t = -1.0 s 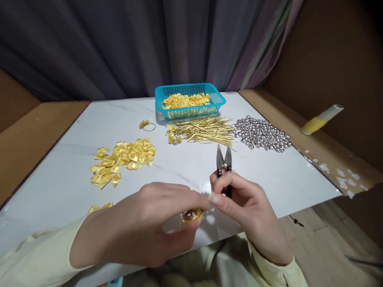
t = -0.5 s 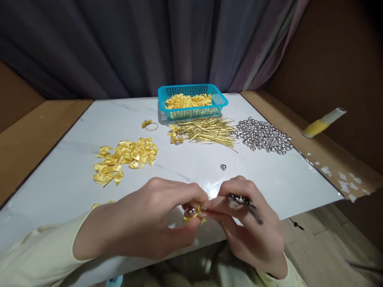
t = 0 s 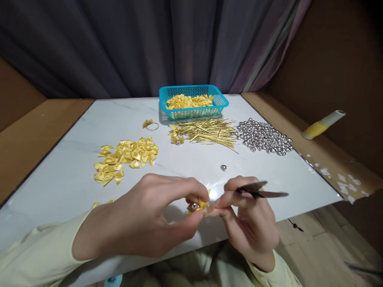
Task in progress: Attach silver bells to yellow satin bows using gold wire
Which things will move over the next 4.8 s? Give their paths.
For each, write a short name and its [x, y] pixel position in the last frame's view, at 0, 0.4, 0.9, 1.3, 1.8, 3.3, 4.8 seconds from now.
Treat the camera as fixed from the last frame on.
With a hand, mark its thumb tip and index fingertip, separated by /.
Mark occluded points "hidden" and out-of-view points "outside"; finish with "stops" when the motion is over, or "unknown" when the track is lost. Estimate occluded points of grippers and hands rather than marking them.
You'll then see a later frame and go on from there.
black thread snips: [259, 191] [265, 199] [270, 191] [271, 196] [276, 206] hidden [260, 174]
yellow bow with bell and gold wire: [198, 207] [200, 206] [206, 207] [206, 208] [204, 209] [202, 195] [197, 197]
right hand: [221, 200]/[214, 208] [221, 203]/[213, 207] [223, 202]/[219, 200] [223, 204]/[217, 201] [227, 205]/[219, 206] unknown

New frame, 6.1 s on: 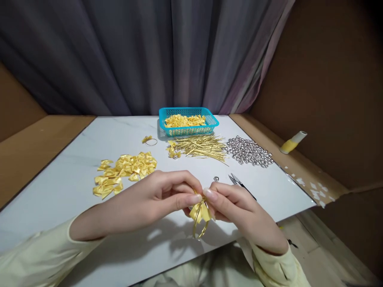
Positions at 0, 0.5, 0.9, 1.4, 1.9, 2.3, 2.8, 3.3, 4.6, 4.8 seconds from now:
yellow bow with bell and gold wire: [200, 210] [198, 208] [197, 210] [195, 212] [192, 215] [196, 209] [198, 209] [199, 208] [201, 216] [201, 216]
left hand: [200, 195]/[205, 201] [203, 191]/[205, 193] [201, 195]/[203, 194] [200, 196]/[202, 198] [194, 198]/[195, 209] [193, 200]/[198, 209] [189, 205]/[200, 210] [187, 209]/[197, 211] [184, 222]/[193, 225] [181, 220]/[193, 225]
right hand: [204, 192]/[216, 217] [216, 198]/[213, 205] [207, 205]/[204, 203] [203, 207]/[207, 212] [212, 216]/[215, 218] [216, 214]/[210, 219] [217, 214]/[212, 210] [210, 200]/[202, 199] [219, 208]/[212, 218] [221, 209]/[212, 219]

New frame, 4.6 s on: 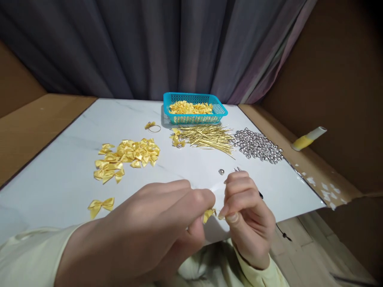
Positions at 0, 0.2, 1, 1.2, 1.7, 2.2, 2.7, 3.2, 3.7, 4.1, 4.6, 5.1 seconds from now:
yellow bow with bell and gold wire: [208, 214] [208, 215] [209, 204] [209, 204] [210, 208] [211, 202] [211, 199] [211, 199] [206, 205] stops
left hand: [188, 219]/[199, 224] [184, 216]/[200, 225] [190, 218]/[211, 223] [193, 218]/[213, 219] [188, 213]/[218, 209] [190, 212]/[203, 231] [184, 212]/[197, 228] [190, 207]/[206, 215] [202, 205]/[214, 205] [195, 203]/[207, 208] [198, 208]/[214, 213] [196, 205]/[211, 212]
right hand: [232, 209]/[222, 218] [234, 210]/[221, 219] [241, 220]/[218, 225] [237, 223]/[216, 226] [223, 223]/[211, 230] [223, 224]/[214, 232] [231, 210]/[235, 195] [245, 203]/[259, 191] [251, 206]/[241, 196] [236, 200]/[222, 197] [219, 215]/[211, 207] [218, 209]/[202, 211]

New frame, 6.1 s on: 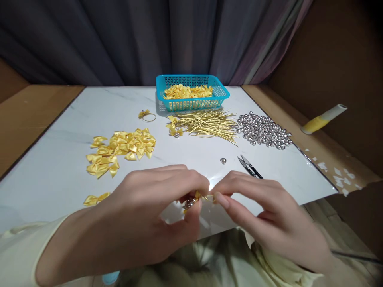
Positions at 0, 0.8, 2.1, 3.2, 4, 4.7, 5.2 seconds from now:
yellow bow with bell and gold wire: [196, 200] [197, 200] [196, 201] [197, 201] [199, 204] [204, 199] [205, 200]
left hand: [188, 197]/[205, 207] [188, 199]/[206, 204] [189, 199]/[201, 204] [188, 200]/[204, 205] [185, 204]/[204, 207] [187, 191]/[202, 195] [188, 193]/[206, 195]
right hand: [219, 198]/[210, 208] [216, 196]/[206, 212] [216, 200]/[210, 222] [217, 197]/[206, 212] [220, 195]/[213, 205] [239, 193]/[228, 195] [228, 199]/[210, 205]

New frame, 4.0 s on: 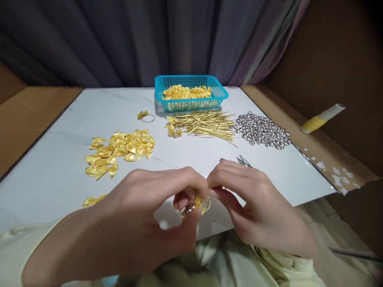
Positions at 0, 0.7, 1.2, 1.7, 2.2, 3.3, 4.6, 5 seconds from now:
yellow bow with bell and gold wire: [197, 205] [201, 200] [202, 201] [201, 203] [176, 189] [157, 183] [153, 188] [157, 190]
left hand: [183, 205]/[202, 208] [185, 192]/[199, 197] [185, 195]/[203, 197] [193, 196]/[202, 198] [185, 180]/[178, 182] [159, 176]/[165, 173] [157, 178]/[160, 178] [161, 180]/[163, 182]
right hand: [218, 196]/[210, 206] [236, 194]/[225, 196] [226, 200]/[206, 207] [225, 196]/[219, 197] [195, 178]/[191, 182] [170, 182]/[174, 172] [181, 174]/[181, 173] [169, 185]/[169, 185]

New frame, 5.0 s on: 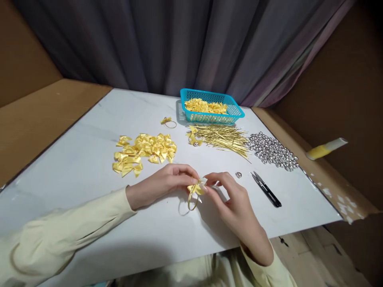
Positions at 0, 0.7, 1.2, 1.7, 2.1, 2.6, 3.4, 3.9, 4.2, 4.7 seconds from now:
yellow bow with bell and gold wire: [195, 190] [199, 192] [203, 192] [203, 189] [207, 193] [209, 197] [213, 203] [208, 215] [212, 222] [213, 221]
left hand: [200, 181]/[199, 183] [203, 180]/[206, 187] [202, 190]/[204, 193] [200, 192]/[205, 198] [201, 198]/[208, 206] [201, 204]/[209, 215] [200, 208]/[212, 217] [200, 213]/[210, 223] [205, 219]/[213, 222] [212, 217]/[213, 216]
right hand: [206, 186]/[205, 186] [209, 194]/[211, 190] [218, 193]/[222, 197] [216, 194]/[216, 189] [207, 203]/[213, 203] [212, 214]/[222, 214] [230, 218]/[231, 212] [218, 217]/[222, 212] [221, 213]/[225, 211] [223, 211]/[226, 209]

